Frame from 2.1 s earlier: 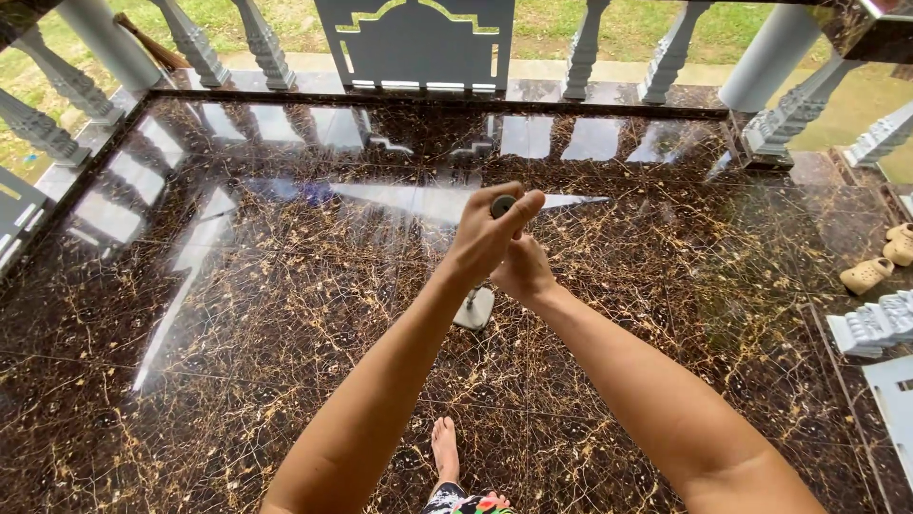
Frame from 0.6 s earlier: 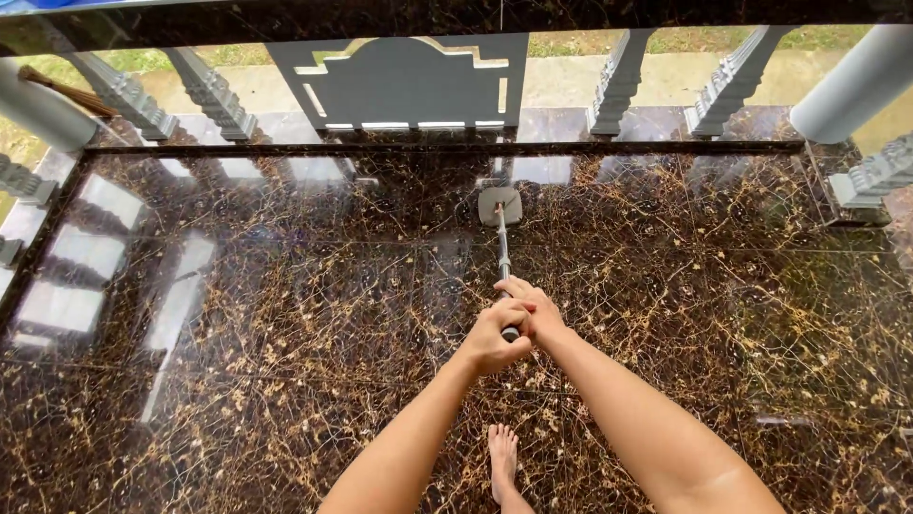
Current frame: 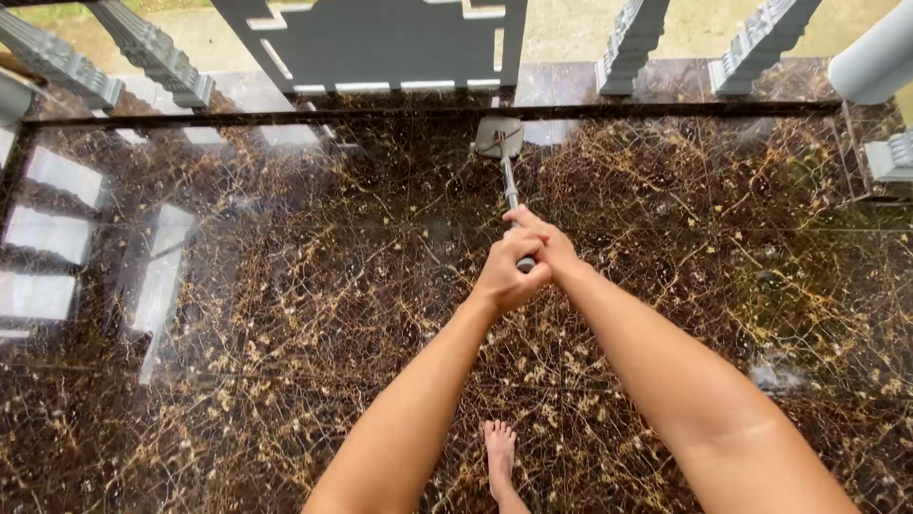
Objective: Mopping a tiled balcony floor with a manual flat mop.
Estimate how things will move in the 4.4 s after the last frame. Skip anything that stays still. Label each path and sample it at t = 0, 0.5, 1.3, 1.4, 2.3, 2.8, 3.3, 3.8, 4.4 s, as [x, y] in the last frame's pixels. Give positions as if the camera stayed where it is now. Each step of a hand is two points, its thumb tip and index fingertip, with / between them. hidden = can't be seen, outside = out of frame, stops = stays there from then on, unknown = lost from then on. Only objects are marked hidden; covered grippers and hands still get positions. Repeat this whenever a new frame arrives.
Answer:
flat mop with gray square head: [506, 168] [480, 245] outside outside outside outside outside [373, 450] [430, 242]
left hand: [542, 268]/[534, 269] [524, 362]/[512, 360] outside outside outside outside outside outside [437, 347]/[424, 345]
right hand: [518, 212]/[505, 222] [499, 305]/[485, 286] outside/[448, 510] outside outside outside outside [408, 457]/[404, 445] [431, 328]/[434, 304]

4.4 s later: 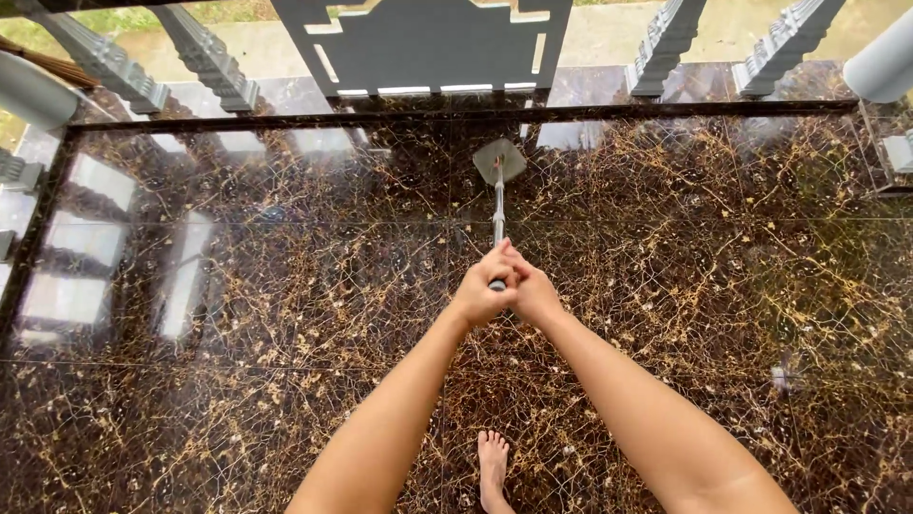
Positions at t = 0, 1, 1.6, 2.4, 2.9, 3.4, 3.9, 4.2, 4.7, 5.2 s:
flat mop with gray square head: [499, 197] [476, 284] outside outside outside outside [401, 322] [416, 239] [417, 196] [381, 312]
left hand: [513, 293]/[501, 291] [493, 352]/[490, 354] outside unknown
right hand: [499, 282]/[498, 261] [493, 342]/[492, 281] [423, 501]/[440, 488] outside outside [390, 479]/[394, 471] [416, 350]/[411, 341] [422, 307]/[419, 281] [434, 302]/[448, 253] [403, 355]/[406, 301]

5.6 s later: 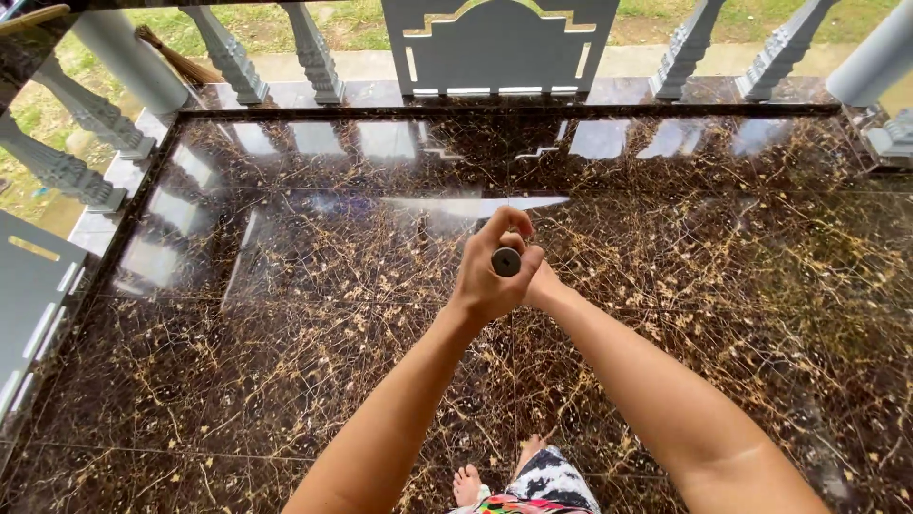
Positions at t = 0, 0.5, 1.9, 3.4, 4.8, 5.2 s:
flat mop with gray square head: [505, 260] [483, 405] [459, 330] [476, 117] [416, 222] [387, 332]
left hand: [533, 251]/[527, 234] [534, 331]/[532, 331] [484, 287]/[476, 310] [488, 162]/[485, 171] [437, 231]/[431, 253] [403, 228]/[397, 270]
right hand: [490, 276]/[499, 271] [478, 353]/[479, 332] [458, 303]/[470, 292] [481, 178]/[484, 162] [433, 264]/[437, 254] [401, 294]/[405, 288]

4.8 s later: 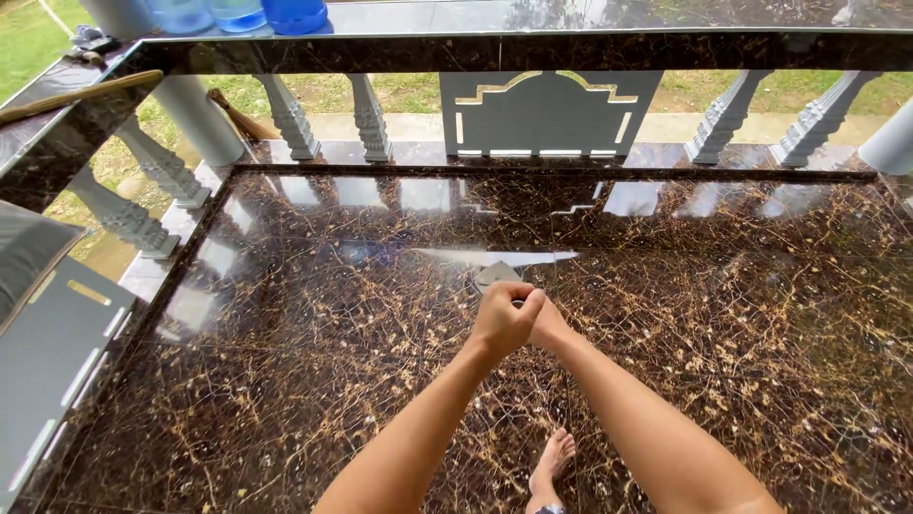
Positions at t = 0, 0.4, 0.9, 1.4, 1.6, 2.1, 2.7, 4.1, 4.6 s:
flat mop with gray square head: [499, 280] [494, 401] [494, 446] [488, 411] [484, 391] [479, 294] [484, 207] [460, 250] [437, 348]
left hand: [538, 293]/[528, 315] [544, 300]/[530, 343] [542, 207]/[535, 272] [559, 254]/[545, 297] [554, 295]/[534, 323] [511, 289]/[492, 301] [514, 246]/[503, 251] [483, 301]/[470, 310] [480, 391]/[470, 412]
right hand: [508, 320]/[509, 309] [492, 356]/[492, 349] [489, 396]/[486, 380] [491, 365]/[492, 355] [493, 351]/[501, 344] [474, 294]/[479, 292] [490, 245]/[487, 233] [472, 297]/[473, 261] [456, 361]/[461, 364]

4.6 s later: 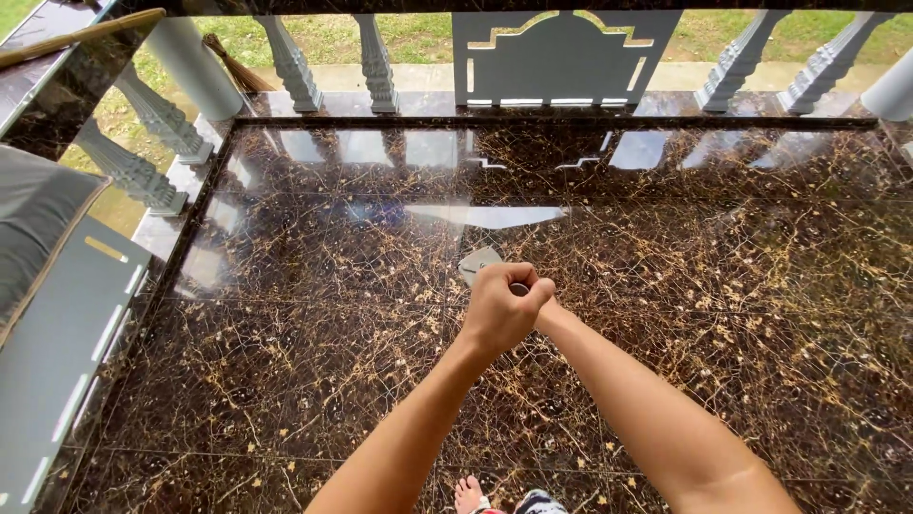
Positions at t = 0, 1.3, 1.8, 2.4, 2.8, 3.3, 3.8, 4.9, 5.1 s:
flat mop with gray square head: [485, 267] [514, 419] [467, 364] [459, 261] [476, 194] [482, 147] [475, 102] [462, 155] [461, 180]
left hand: [546, 286]/[535, 307] [602, 248]/[593, 297] [531, 321]/[501, 343] [502, 299]/[496, 303] [506, 230]/[498, 239] [509, 187]/[502, 194] [501, 132]/[494, 141] [488, 165]/[481, 177] [490, 191]/[484, 202]
right hand: [492, 288]/[496, 292] [511, 363]/[507, 349] [468, 325]/[478, 311] [476, 280]/[469, 281] [475, 235]/[472, 229] [482, 199]/[478, 186] [477, 156]/[475, 141] [468, 197]/[468, 183] [470, 223]/[470, 211]

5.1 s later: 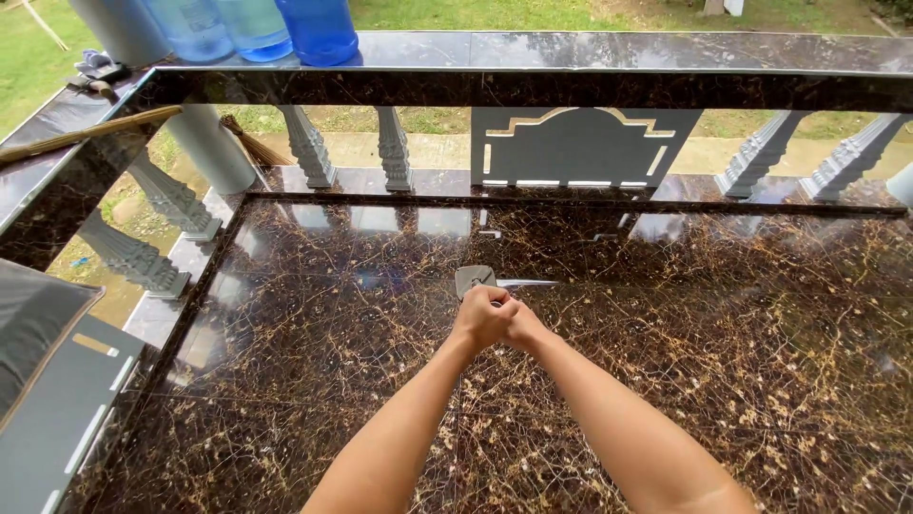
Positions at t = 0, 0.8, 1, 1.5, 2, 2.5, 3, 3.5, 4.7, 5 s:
flat mop with gray square head: [478, 283] [422, 470] outside outside outside outside [379, 493] [411, 368] [453, 200] [451, 191]
left hand: [512, 306]/[506, 317] [475, 497]/outside outside outside outside outside outside [434, 441]/[430, 443] [471, 247]/[468, 247] [468, 235]/[463, 238]
right hand: [486, 326]/[485, 309] [442, 466]/[453, 469] [426, 502]/[438, 498] outside outside outside [407, 502]/[415, 478] [420, 427]/[417, 392] [459, 250]/[459, 224] [460, 243]/[458, 222]

